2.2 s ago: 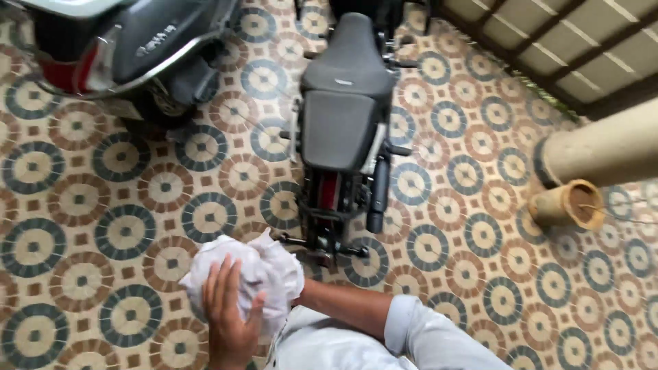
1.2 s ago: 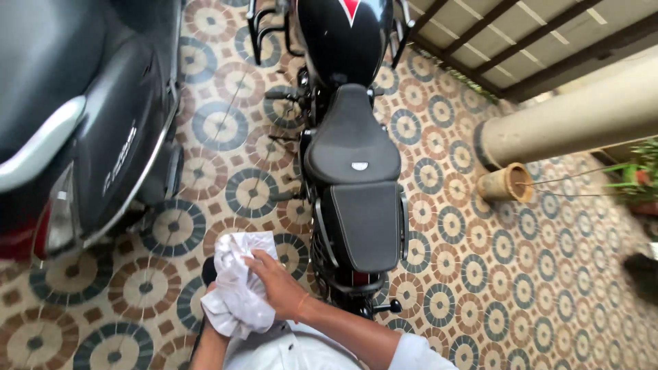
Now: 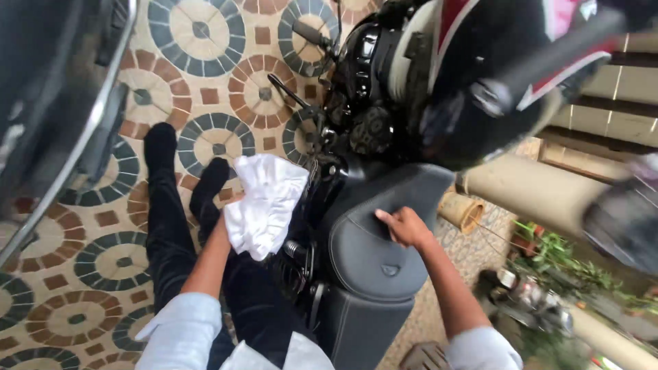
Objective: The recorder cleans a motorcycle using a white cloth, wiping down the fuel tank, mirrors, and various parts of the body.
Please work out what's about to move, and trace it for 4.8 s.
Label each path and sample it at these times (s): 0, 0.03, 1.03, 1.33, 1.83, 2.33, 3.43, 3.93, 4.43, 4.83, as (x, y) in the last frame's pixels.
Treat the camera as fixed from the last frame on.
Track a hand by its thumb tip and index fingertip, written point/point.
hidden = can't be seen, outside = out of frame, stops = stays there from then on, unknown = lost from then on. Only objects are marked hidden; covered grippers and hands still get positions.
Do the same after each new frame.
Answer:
white cloth: (264, 203) (264, 199) (319, 163) (312, 166) (301, 165) (311, 174) (304, 160) (297, 157) (305, 162) (317, 151)
left hand: (246, 195)/(262, 190) (251, 191)/(266, 188) (326, 156)/(322, 154) (321, 179)/(312, 156) (309, 153)/(309, 148) (335, 165)/(326, 146) (331, 151)/(328, 144) (337, 163)/(335, 142) (349, 163)/(343, 149) (330, 141)/(324, 143)
right hand: (377, 211)/(398, 238) (376, 211)/(396, 237) (375, 219)/(394, 241) (327, 169)/(333, 178) (313, 147)/(309, 134) (305, 135)/(304, 117) (305, 139)/(306, 125) (300, 116)/(301, 117) (336, 86)/(328, 95) (338, 86)/(329, 96)

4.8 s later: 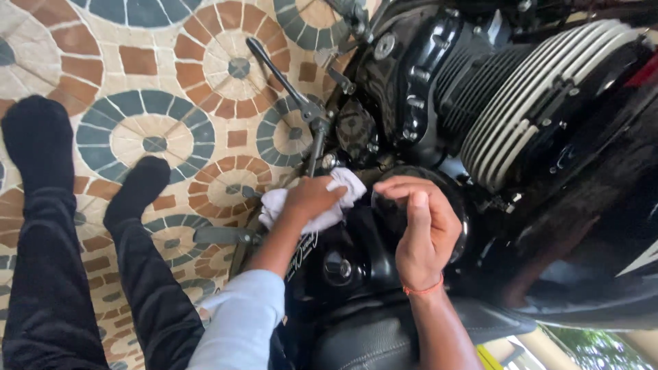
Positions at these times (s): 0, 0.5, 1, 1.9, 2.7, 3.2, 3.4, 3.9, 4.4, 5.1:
white cloth: (321, 202) (280, 208) (303, 170) (276, 153) (270, 134) (272, 180) (237, 181) (253, 211) (262, 217) (235, 218)
left hand: (345, 195)/(332, 189) (277, 202)/(294, 189) (329, 174)/(319, 152) (317, 148)/(311, 146) (318, 146)/(318, 141) (270, 168)/(269, 165) (224, 165)/(235, 157) (277, 223)/(279, 198) (274, 228)/(275, 213) (264, 243)/(264, 241)
right hand: (422, 188)/(392, 191) (409, 187)/(383, 193) (400, 193)/(381, 197) (407, 213)/(391, 209) (391, 228)/(379, 209) (409, 204)/(400, 203) (402, 205)/(394, 203) (379, 206)/(379, 204) (365, 212)/(363, 208) (358, 216)/(354, 210)

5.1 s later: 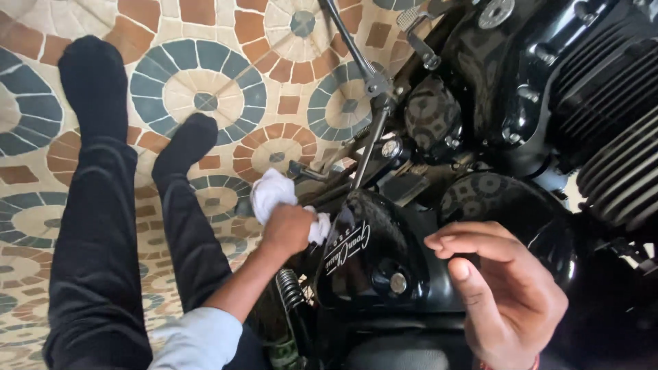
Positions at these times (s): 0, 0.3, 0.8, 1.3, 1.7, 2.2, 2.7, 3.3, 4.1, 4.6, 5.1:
white cloth: (283, 201) (297, 164) (287, 176) (312, 162) (296, 161) (301, 157) (253, 192) (288, 197) (237, 240) (233, 321) (277, 207)
left hand: (309, 234)/(309, 231) (326, 192)/(334, 177) (296, 188)/(303, 182) (342, 187)/(334, 162) (341, 169)/(324, 152) (323, 180)/(324, 177) (272, 198)/(267, 186) (319, 222)/(307, 198) (261, 249)/(228, 244) (268, 294)/(247, 270) (291, 263)/(278, 261)
right hand: (458, 261)/(452, 250) (474, 259)/(468, 245) (457, 267)/(450, 250) (474, 277)/(469, 249) (467, 295)/(462, 264) (455, 261)/(451, 240) (479, 273)/(475, 249) (451, 273)/(451, 249) (455, 286)/(454, 257) (462, 289)/(461, 258) (476, 286)/(473, 258)

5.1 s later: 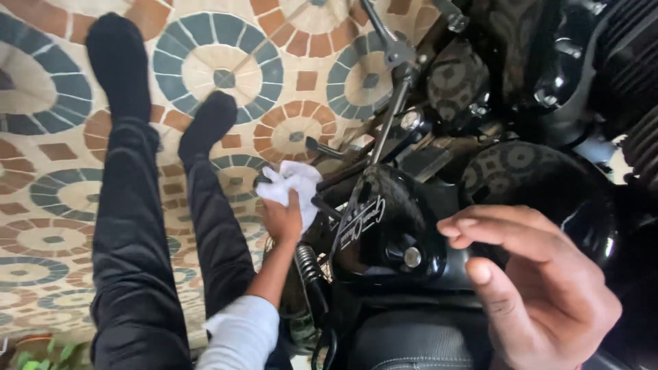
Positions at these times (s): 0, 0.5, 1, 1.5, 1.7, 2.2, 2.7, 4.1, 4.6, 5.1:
white cloth: (290, 190) (327, 214) (324, 203) (329, 233) (386, 183) (352, 210) (317, 157) outside hidden hidden
left hand: (303, 246)/(291, 244) (309, 251)/(305, 247) (316, 250)/(319, 242) (312, 241)/(334, 216) (345, 191)/(396, 175) (310, 223)/(352, 196) (226, 222)/(214, 204) outside unknown
right hand: (468, 261)/(468, 232) (463, 262)/(466, 233) (443, 247)/(444, 222) (362, 287)/(372, 213) (357, 292)/(404, 180) (360, 268)/(424, 164) (438, 202)/(455, 158) outside unknown

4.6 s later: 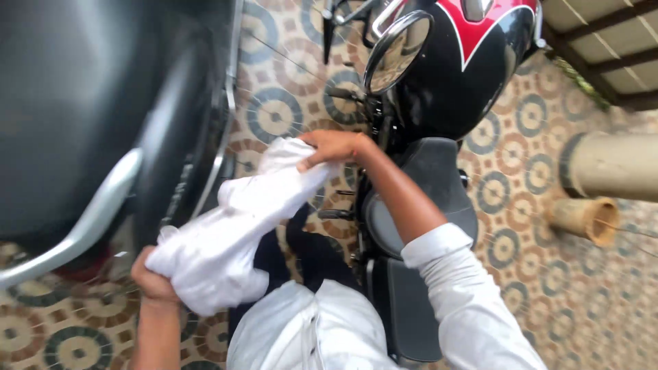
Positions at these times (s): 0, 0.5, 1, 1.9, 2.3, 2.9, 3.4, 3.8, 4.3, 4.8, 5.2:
white cloth: (239, 226) (174, 289) (66, 258) (169, 209) (348, 250) (396, 209) (443, 197) (502, 128) (466, 160) (403, 142) (407, 104)
left hand: (157, 262)/(174, 260) (86, 281)/(128, 253) outside (113, 167)/(57, 117) (317, 259)/(330, 205) (338, 202)/(347, 187) (388, 215)/(407, 188) (425, 187)/(489, 158) outside (366, 10)/(377, 22) (329, 75)/(332, 64)
right hand: (296, 160)/(287, 148) (254, 208)/(258, 190) (319, 200)/(319, 194) (289, 276)/(278, 253) (347, 260)/(354, 223) (433, 232)/(451, 231) (460, 191)/(502, 179) (445, 120)/(477, 109) (433, 119)/(444, 113) (413, 120)/(402, 103) (399, 113)/(415, 70)

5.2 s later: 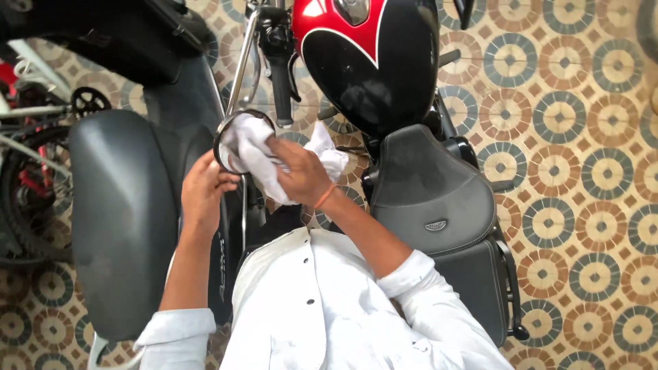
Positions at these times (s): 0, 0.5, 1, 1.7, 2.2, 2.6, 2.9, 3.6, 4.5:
white cloth: (276, 156) (300, 149) (293, 161) (303, 162) (294, 148) (322, 176) (327, 169) (316, 172) (272, 163)
left hand: (215, 164)/(222, 148) (199, 219)/(200, 208) (213, 216)/(215, 206) (218, 202)/(217, 189) (248, 170)/(215, 146) (253, 152)/(226, 143) (249, 151)/(225, 146) (255, 150)/(226, 149) (210, 170)/(217, 150)
right hand: (276, 164)/(261, 132) (285, 154)/(272, 133) (275, 161)/(261, 142) (280, 186)/(268, 170) (295, 153)/(288, 125) (320, 166)/(318, 139) (327, 168)/(327, 142) (316, 171)/(313, 146) (265, 167)/(251, 149)

